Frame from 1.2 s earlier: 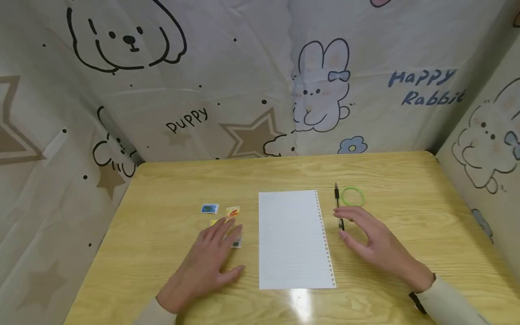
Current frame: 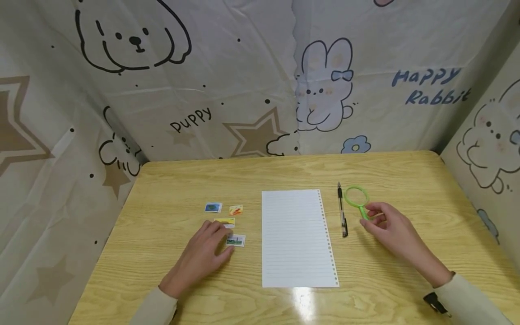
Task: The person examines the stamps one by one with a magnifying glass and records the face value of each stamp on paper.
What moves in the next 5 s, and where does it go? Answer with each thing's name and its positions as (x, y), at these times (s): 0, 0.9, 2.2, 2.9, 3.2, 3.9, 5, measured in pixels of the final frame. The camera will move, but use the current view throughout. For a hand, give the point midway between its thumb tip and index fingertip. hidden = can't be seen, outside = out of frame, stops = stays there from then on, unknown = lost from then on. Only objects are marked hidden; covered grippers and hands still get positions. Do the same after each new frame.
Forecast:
green magnifying glass: (359, 203) (359, 204) (358, 204) (332, 206) (317, 208) (282, 213) (256, 233)
right hand: (359, 213) (363, 217) (364, 215) (341, 220) (328, 222) (296, 226) (273, 241)

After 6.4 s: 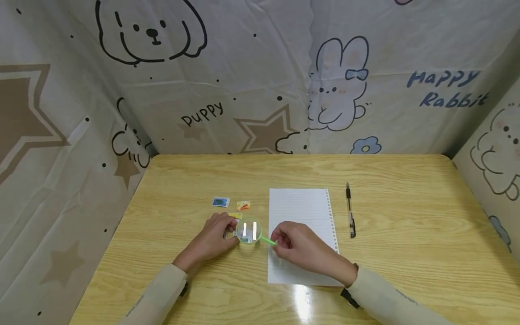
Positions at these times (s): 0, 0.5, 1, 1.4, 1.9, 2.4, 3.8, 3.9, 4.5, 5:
green magnifying glass: (258, 236) (267, 227) (287, 213) (296, 210) (318, 203) (342, 200) (389, 206) (388, 206) (389, 206) (385, 202)
left hand: (238, 234) (240, 234) (240, 234) (240, 235) (239, 235) (239, 235) (240, 235) (240, 235) (241, 234) (247, 226)
right hand: (274, 244) (281, 237) (296, 228) (304, 225) (323, 218) (343, 216) (388, 219) (387, 218) (386, 211) (363, 200)

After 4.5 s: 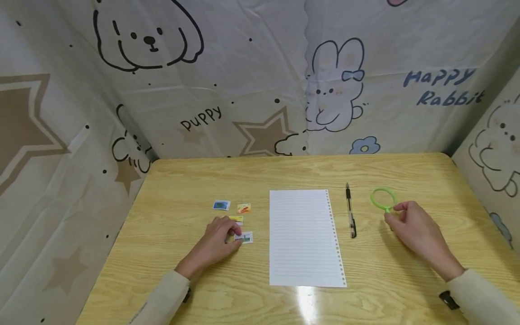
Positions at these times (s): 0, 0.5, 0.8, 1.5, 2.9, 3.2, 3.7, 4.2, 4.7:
black pen: (350, 210) (350, 210) (350, 210) (350, 209) (362, 176) (363, 184) (350, 189) (319, 191) (302, 190)
left hand: (241, 236) (248, 228) (259, 232) (274, 235) unknown
right hand: (386, 210) (362, 200) (352, 201) (346, 203) (350, 189) (348, 188) (326, 189) (301, 191) (288, 193)

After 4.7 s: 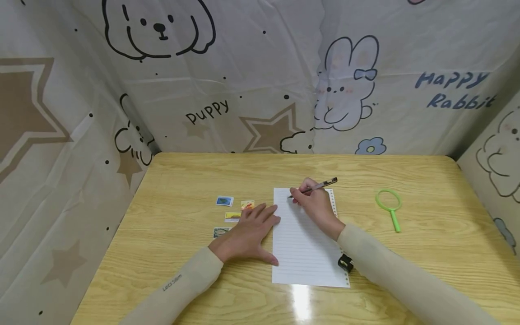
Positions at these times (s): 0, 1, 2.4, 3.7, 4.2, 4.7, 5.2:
black pen: (313, 189) (310, 188) (316, 185) (326, 187) (316, 194) (324, 195) (335, 194)
right hand: (293, 192) (292, 192) (296, 189) (312, 188) (309, 187) (316, 191) (326, 190)

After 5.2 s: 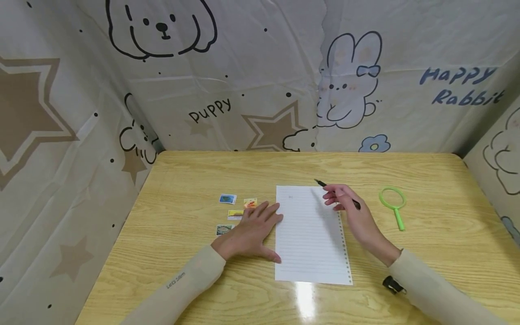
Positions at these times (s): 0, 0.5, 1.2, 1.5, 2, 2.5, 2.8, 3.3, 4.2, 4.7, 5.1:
black pen: (337, 192) (354, 193) (367, 203) (369, 204) (367, 208) (363, 209) stops
right hand: (328, 188) (343, 191) (354, 203) (355, 208) (351, 217) (348, 220) (349, 219) (349, 220) (356, 210) (369, 205) (381, 208)

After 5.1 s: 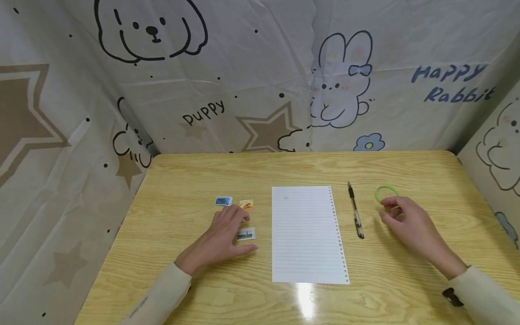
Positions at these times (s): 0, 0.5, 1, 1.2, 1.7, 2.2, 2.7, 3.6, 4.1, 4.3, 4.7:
green magnifying glass: (388, 195) (389, 205) (388, 207) (389, 208) (391, 206) (391, 207) (380, 204) (355, 198) (335, 202) (325, 203) (309, 207)
left hand: (252, 233) (244, 235) (231, 234) (227, 234) (222, 233) stops
right hand: (376, 207) (386, 211) (392, 212) (393, 214) (394, 215) (394, 216) (382, 212) (359, 206) (340, 209) (331, 210) (316, 214)

